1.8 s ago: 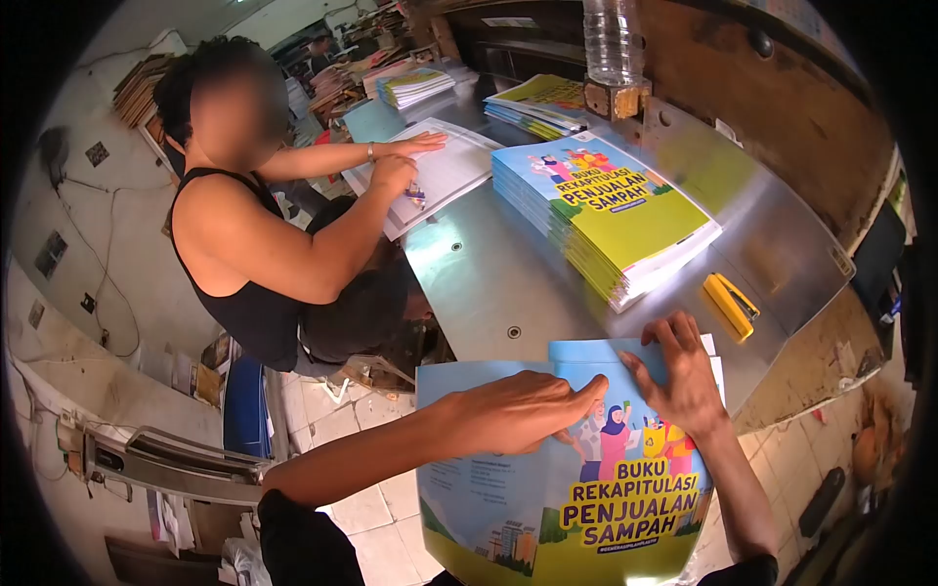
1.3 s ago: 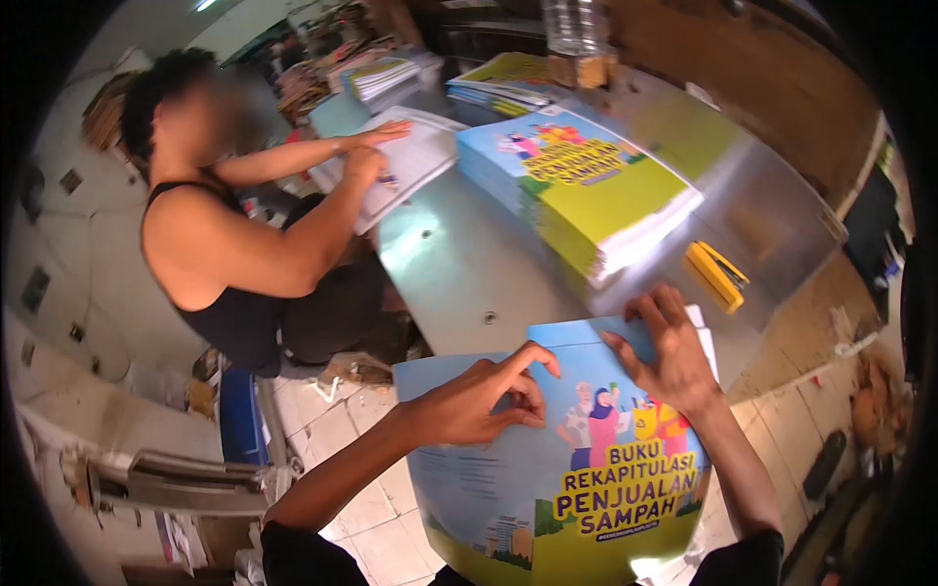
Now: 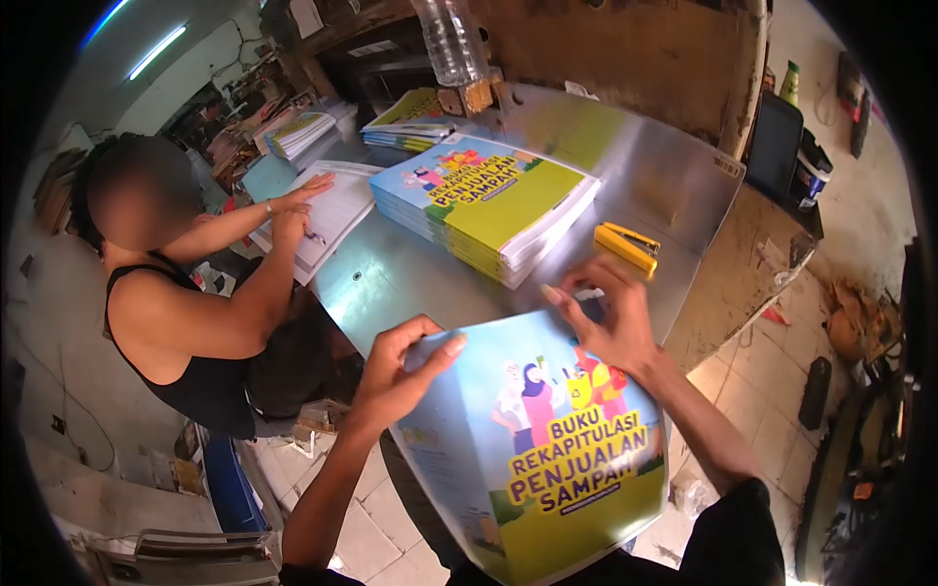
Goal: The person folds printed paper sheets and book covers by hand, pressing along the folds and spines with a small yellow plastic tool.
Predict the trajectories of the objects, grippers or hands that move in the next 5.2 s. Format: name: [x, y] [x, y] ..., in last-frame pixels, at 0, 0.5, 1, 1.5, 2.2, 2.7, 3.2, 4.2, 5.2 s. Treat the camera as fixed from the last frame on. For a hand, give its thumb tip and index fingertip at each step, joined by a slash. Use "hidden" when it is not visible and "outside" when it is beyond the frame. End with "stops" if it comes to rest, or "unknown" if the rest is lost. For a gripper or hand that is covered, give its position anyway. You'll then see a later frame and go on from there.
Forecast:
blue and green booklet: [564, 439] [418, 354] [349, 194] [458, 273] [402, 223] [485, 188] stops
left hand: [453, 342]/[448, 340] [249, 253]/[269, 241] [203, 145]/[226, 127] [339, 241]/[354, 245] [333, 258]/[339, 237] [423, 179]/[381, 198] [398, 192]/[378, 205] [422, 188]/[386, 195] [461, 203]/[401, 210]
right hand: [554, 304]/[569, 293] [525, 399]/[529, 320] [559, 342]/[548, 309] [555, 348]/[547, 330] [557, 337]/[546, 308] [531, 371]/[537, 335] [780, 196]/[806, 156] [814, 180]/[833, 144] [811, 181]/[816, 147]

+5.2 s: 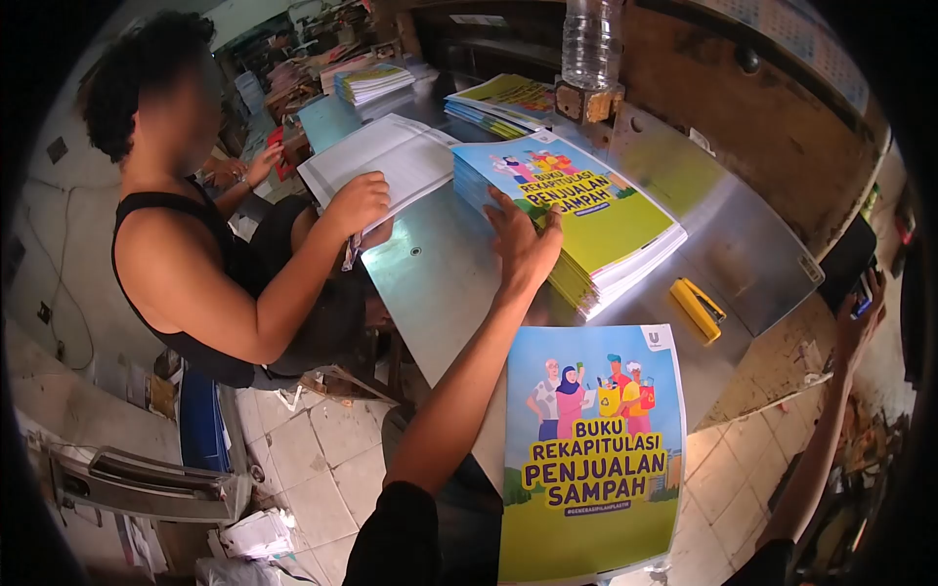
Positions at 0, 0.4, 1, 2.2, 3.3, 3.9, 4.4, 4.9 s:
left hand: [557, 209]/[487, 194] [552, 203]/[496, 179] [547, 197]/[487, 188] stops

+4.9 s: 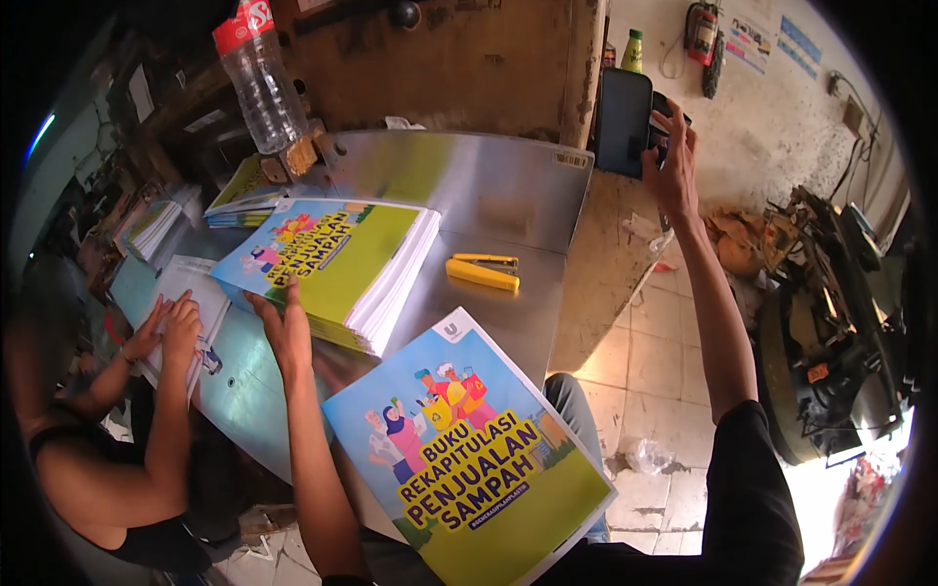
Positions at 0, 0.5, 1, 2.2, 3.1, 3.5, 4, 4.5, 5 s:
blue and green booklet: [472, 469] [472, 469] [472, 469] [472, 469] [476, 456] [473, 436] stops
left hand: [288, 276]/[247, 289] [287, 274]/[249, 289] [287, 275]/[248, 286] [264, 278]/[241, 270] [573, 557]/[548, 504] [519, 487]/[492, 442] [534, 325]/[515, 322] [518, 306]/[502, 309] [527, 317]/[508, 318]
right hand: [656, 151]/[670, 99] [655, 149]/[659, 101] [653, 152]/[662, 99] [652, 150]/[670, 100] [554, 332]/[543, 316] [520, 373]/[507, 355] outside/[455, 585] outside outside

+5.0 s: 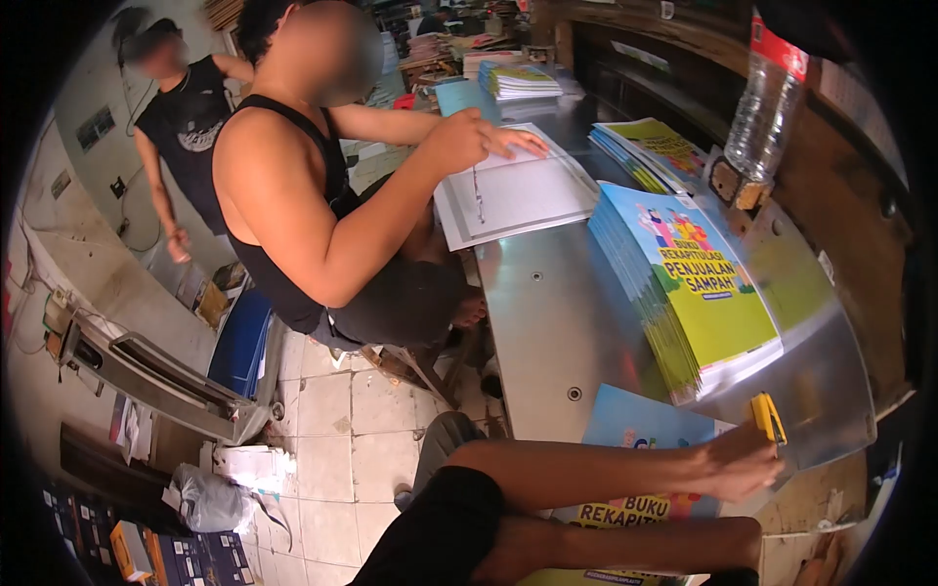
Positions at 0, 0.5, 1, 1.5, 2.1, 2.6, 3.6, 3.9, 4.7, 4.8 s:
blue and green booklet: [633, 505] [633, 505] [591, 518] [587, 521] [580, 537] [532, 493] [549, 537] [550, 540] [558, 527] [560, 527]
left hand: [759, 488]/[752, 475] [718, 484]/[737, 446] [662, 492]/[680, 415] [664, 490]/[689, 418] [655, 417]/[643, 411] [405, 315]/[427, 314] [407, 492]/[420, 455] [378, 502]/[430, 452] [366, 514]/[449, 443] [369, 516]/[450, 443]
right hand: [451, 575]/[433, 564] [760, 411]/[775, 399] [761, 409]/[775, 401] [761, 409]/[776, 401] [702, 490]/[708, 470] [632, 554]/[671, 498] outside/[436, 526] outside/[449, 501] unknown

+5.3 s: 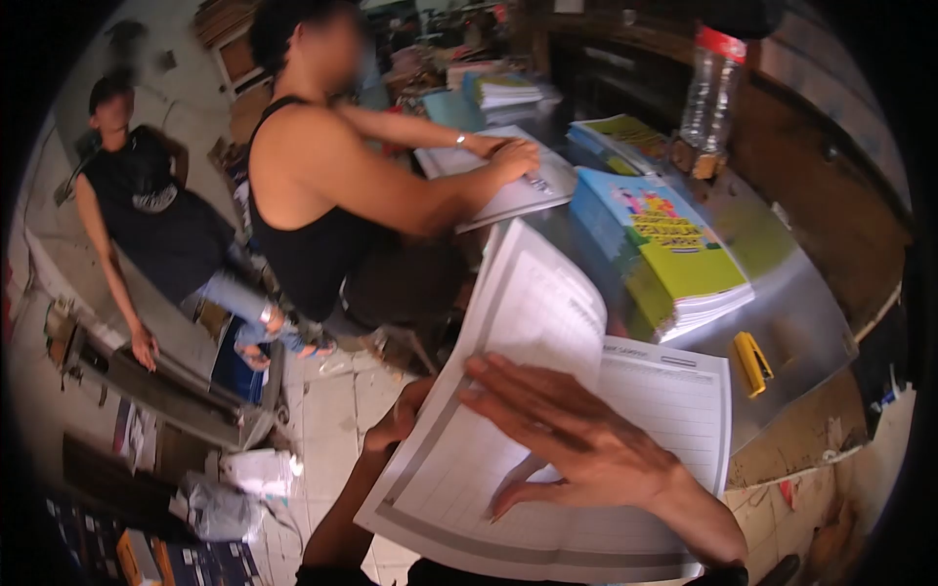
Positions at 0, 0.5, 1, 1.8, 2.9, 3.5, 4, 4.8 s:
blue and green booklet: [572, 447] [610, 437] [611, 455] [585, 444] [599, 431] [621, 436] stops
yellow stapler: [752, 363] [752, 363] [752, 363] [752, 363] [783, 360] [603, 454] [688, 425] [684, 436]
left hand: [416, 426]/[470, 380] [409, 402]/[431, 376] [425, 382]/[433, 384] [579, 430]/[594, 371] [661, 478]/[665, 411] [632, 483]/[643, 432] [632, 483]/[654, 437] [629, 489]/[652, 444]
right hand: [507, 509]/[470, 387] [507, 490]/[445, 410] [575, 471]/[564, 456] [644, 442]/[653, 384] [788, 343]/[777, 327] [610, 457]/[594, 409] [669, 428]/[673, 404] [670, 436]/[668, 405]

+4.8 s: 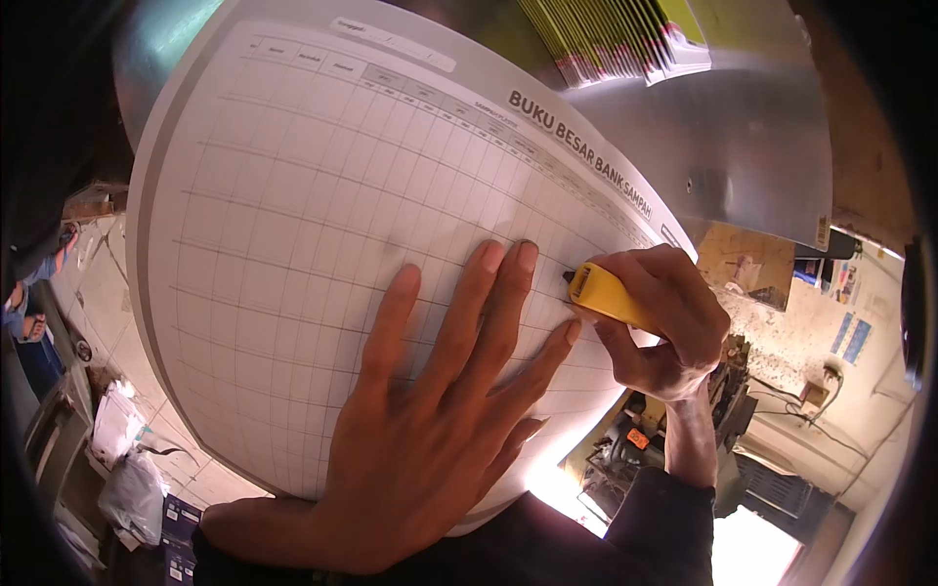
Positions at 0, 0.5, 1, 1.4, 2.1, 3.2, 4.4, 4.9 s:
blue and green booklet: [476, 300] [506, 327] [511, 349] [483, 331] [456, 303] [469, 296] [519, 349] [519, 349]
yellow stapler: [613, 299] [674, 240] [628, 309] [631, 310] [579, 310] [612, 309] [656, 268] [671, 265]
left hand: [526, 415]/[564, 333] [528, 425]/[554, 341] [530, 424]/[562, 338] [534, 427]/[565, 343] [535, 429]/[556, 347] [523, 424]/[546, 346] [541, 381]/[575, 324] [565, 368]/[602, 252]
right hand: [592, 304]/[601, 255] [647, 222]/[620, 223] [600, 320]/[617, 276] [587, 313]/[606, 263] [569, 313]/[571, 264] [591, 310]/[595, 265] [623, 272]/[648, 225] [641, 271]/[664, 236]

